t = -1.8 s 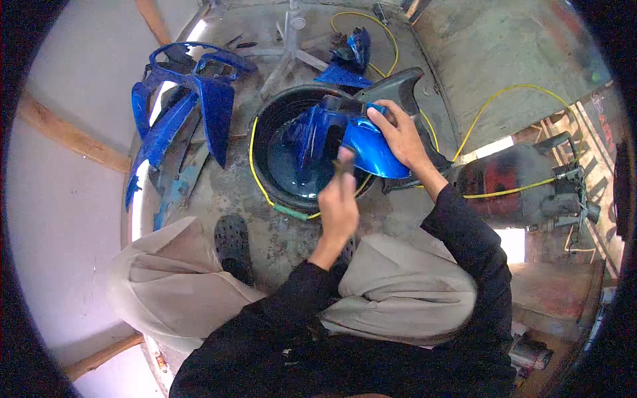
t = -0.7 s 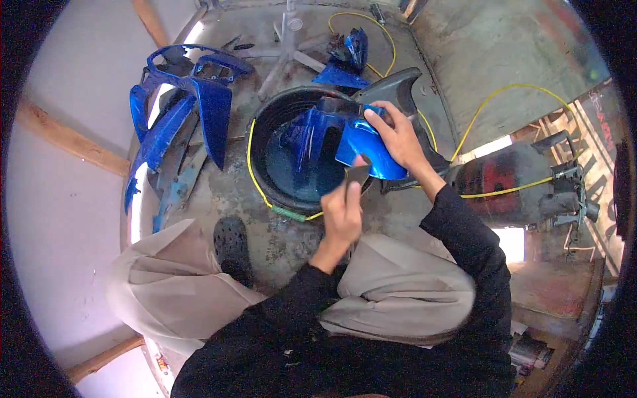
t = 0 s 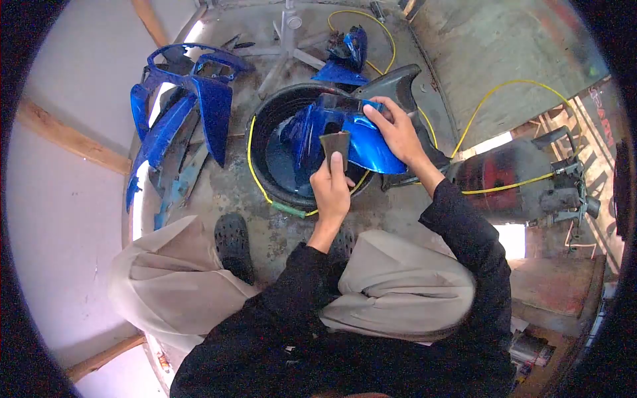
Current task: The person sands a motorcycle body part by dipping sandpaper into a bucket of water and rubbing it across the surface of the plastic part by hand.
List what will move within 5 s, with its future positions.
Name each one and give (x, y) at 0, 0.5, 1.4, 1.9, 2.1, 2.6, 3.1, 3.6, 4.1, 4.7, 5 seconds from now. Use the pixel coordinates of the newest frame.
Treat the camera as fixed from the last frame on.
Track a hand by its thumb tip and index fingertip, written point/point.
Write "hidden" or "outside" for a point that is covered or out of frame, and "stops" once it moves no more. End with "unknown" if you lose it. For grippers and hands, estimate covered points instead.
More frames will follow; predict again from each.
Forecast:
blue plastic motorcycle fender: (355, 130) (349, 135) (349, 154) (344, 159) (343, 154) (344, 152) (345, 154) (346, 146) (350, 132) (340, 107) (343, 86)
dark sandpaper sheet: (335, 145) (346, 174) (335, 177) (324, 175) (352, 200) (345, 193) (330, 178) (320, 149) (349, 166) (315, 169) (311, 164)
left hand: (337, 154)/(344, 149) (346, 175)/(349, 159) (339, 196)/(339, 185) (336, 192)/(336, 182) (346, 203)/(349, 196) (339, 197)/(342, 199) (334, 189)/(339, 198) (315, 154)/(314, 141) (345, 179)/(344, 155) (307, 175)/(305, 171) (292, 156)/(291, 154)
right hand: (367, 109)/(370, 104) (366, 112)/(367, 106) (366, 142)/(367, 135) (363, 147)/(365, 138) (365, 140)/(368, 134) (366, 135)/(371, 130) (367, 137)/(369, 133) (357, 131)/(357, 111) (363, 121)/(367, 121) (359, 87)/(363, 94) (354, 72)/(361, 87)

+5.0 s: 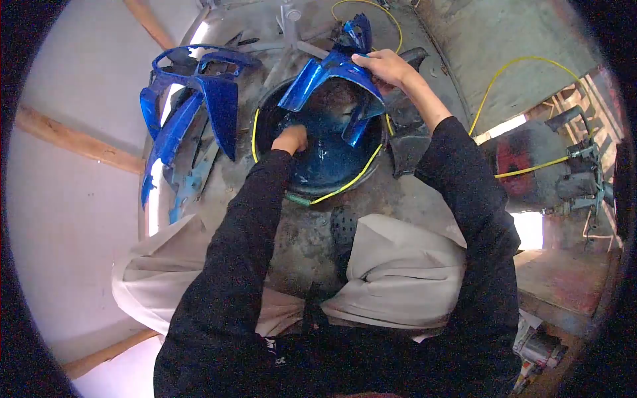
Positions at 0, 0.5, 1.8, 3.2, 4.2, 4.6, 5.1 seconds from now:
blue plastic motorcycle fender: (340, 72) (341, 76) (337, 84) (342, 83) (345, 109) (333, 120) (324, 121)
dark sandpaper sheet: (317, 152) (315, 148) (297, 144) (304, 79) (351, 132) (312, 135) (315, 144)
left hand: (300, 146)/(299, 144) (309, 158)/(320, 157) (289, 134)/(306, 138) (292, 73)/(314, 70) (345, 157)/(349, 126) (313, 159)/(312, 129) (314, 170)/(312, 140)
right hand: (350, 57)/(360, 72) (352, 61)/(360, 73) (355, 66)/(362, 79) (355, 65)/(363, 78) (364, 104)/(374, 85) (342, 111)/(355, 85) (334, 111)/(343, 83)

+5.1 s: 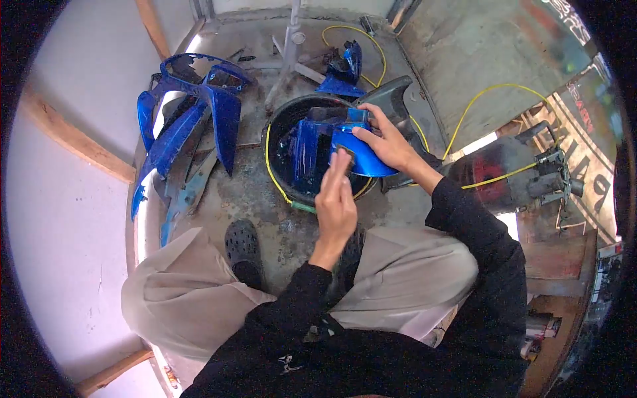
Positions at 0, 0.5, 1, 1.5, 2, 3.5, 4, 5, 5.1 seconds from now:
blue plastic motorcycle fender: (344, 138) (349, 140) (361, 147) stops
dark sandpaper sheet: (345, 156) (360, 162) (354, 148) (352, 159) (370, 166) (373, 172) (374, 176) (357, 162) (367, 167)
left hand: (344, 178)/(342, 153) (360, 183)/(360, 159) (354, 168)/(353, 145) (353, 180)/(351, 157) (366, 187)/(368, 165) (366, 197)/(370, 173) (375, 201)/(375, 175) (363, 184)/(359, 159) (369, 187)/(368, 162)
right hand: (356, 130)/(360, 107) (363, 133)/(365, 111) (370, 141)/(374, 124) stops

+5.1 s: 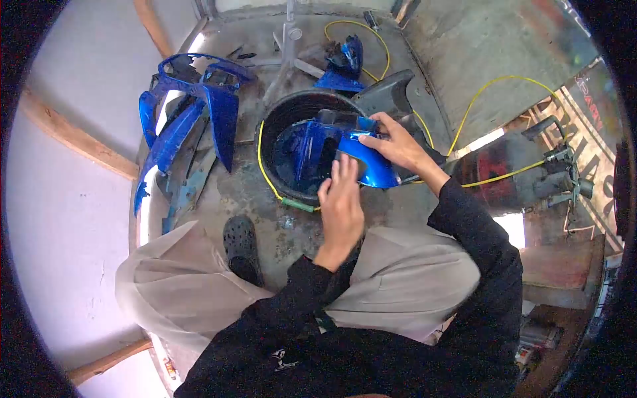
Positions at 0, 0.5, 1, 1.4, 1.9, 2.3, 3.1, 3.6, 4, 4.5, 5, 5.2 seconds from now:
dark sandpaper sheet: (353, 163) (345, 153) (367, 170) (367, 166) (354, 153) (366, 168) (366, 169) (346, 154) (360, 168) (370, 172) (350, 143) (373, 175)
left hand: (355, 184)/(354, 158) (346, 172)/(347, 150) (363, 193)/(369, 170) (362, 189)/(371, 174) (351, 171)/(356, 152) (361, 192)/(366, 168) (359, 190)/(363, 166) (352, 177)/(352, 153) (359, 192)/(360, 168) (367, 198)/(369, 175) (351, 165)/(354, 145) (365, 191)/(373, 171)

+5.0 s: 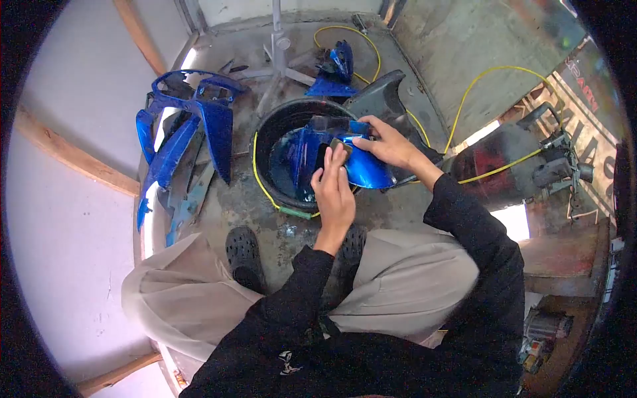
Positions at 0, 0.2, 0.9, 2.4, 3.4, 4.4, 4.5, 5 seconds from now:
blue plastic motorcycle fender: (351, 152) (345, 153) (343, 152) (344, 145) (352, 153) (343, 148) (342, 148) (333, 123)
dark sandpaper sheet: (340, 148) (365, 178) (362, 178) (355, 164) (342, 146) (353, 171) (320, 158) (281, 157)
left hand: (343, 170)/(344, 150) (358, 195)/(365, 175) (361, 202)/(362, 177) (350, 184)/(349, 161) (339, 162)/(343, 144) (349, 191)/(345, 168) (319, 172)/(321, 165) (269, 162)/(278, 155)
right hand: (354, 143)/(359, 124) (354, 142)/(359, 122) (356, 140)/(360, 123) (356, 137)/(362, 120) (356, 141)/(361, 123) (356, 137)/(363, 119) (357, 138)/(364, 120) (361, 94)/(372, 117)

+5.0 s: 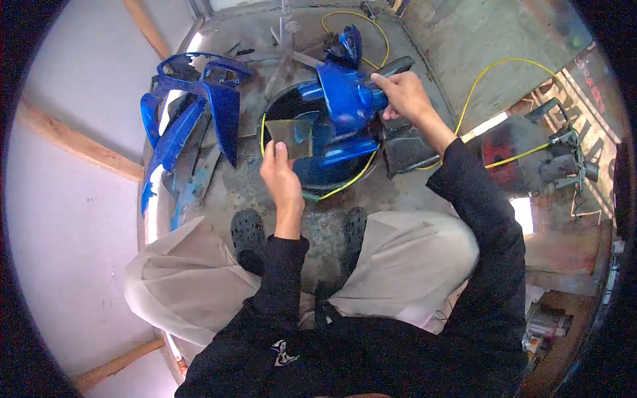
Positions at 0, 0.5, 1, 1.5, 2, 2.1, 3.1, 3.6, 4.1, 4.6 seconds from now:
blue plastic motorcycle fender: (343, 104) (359, 104) (359, 112) (366, 131) (349, 128) (323, 126) (320, 115) (339, 117) (334, 122) (338, 125)
dark sandpaper sheet: (291, 137) (325, 120) (319, 108) (337, 104) (337, 108) (352, 136) (305, 105) (317, 108) (309, 123) (314, 112)
left hand: (278, 142)/(288, 135) (314, 120)/(317, 117) (307, 108)/(313, 107) (322, 102)/(327, 102) (340, 131)/(339, 104) (349, 149)/(350, 124) (309, 128)/(302, 105) (316, 134)/(311, 117) (313, 136)/(307, 125) (316, 134)/(310, 115)
right hand: (373, 76)/(384, 100) (382, 125)/(385, 144) (368, 119)/(369, 112) (398, 132)/(381, 133) (366, 138)/(349, 138) (366, 134)/(349, 133) (335, 103)/(327, 118) (359, 78)/(366, 105) (356, 71)/(367, 95) (355, 76)/(366, 101)

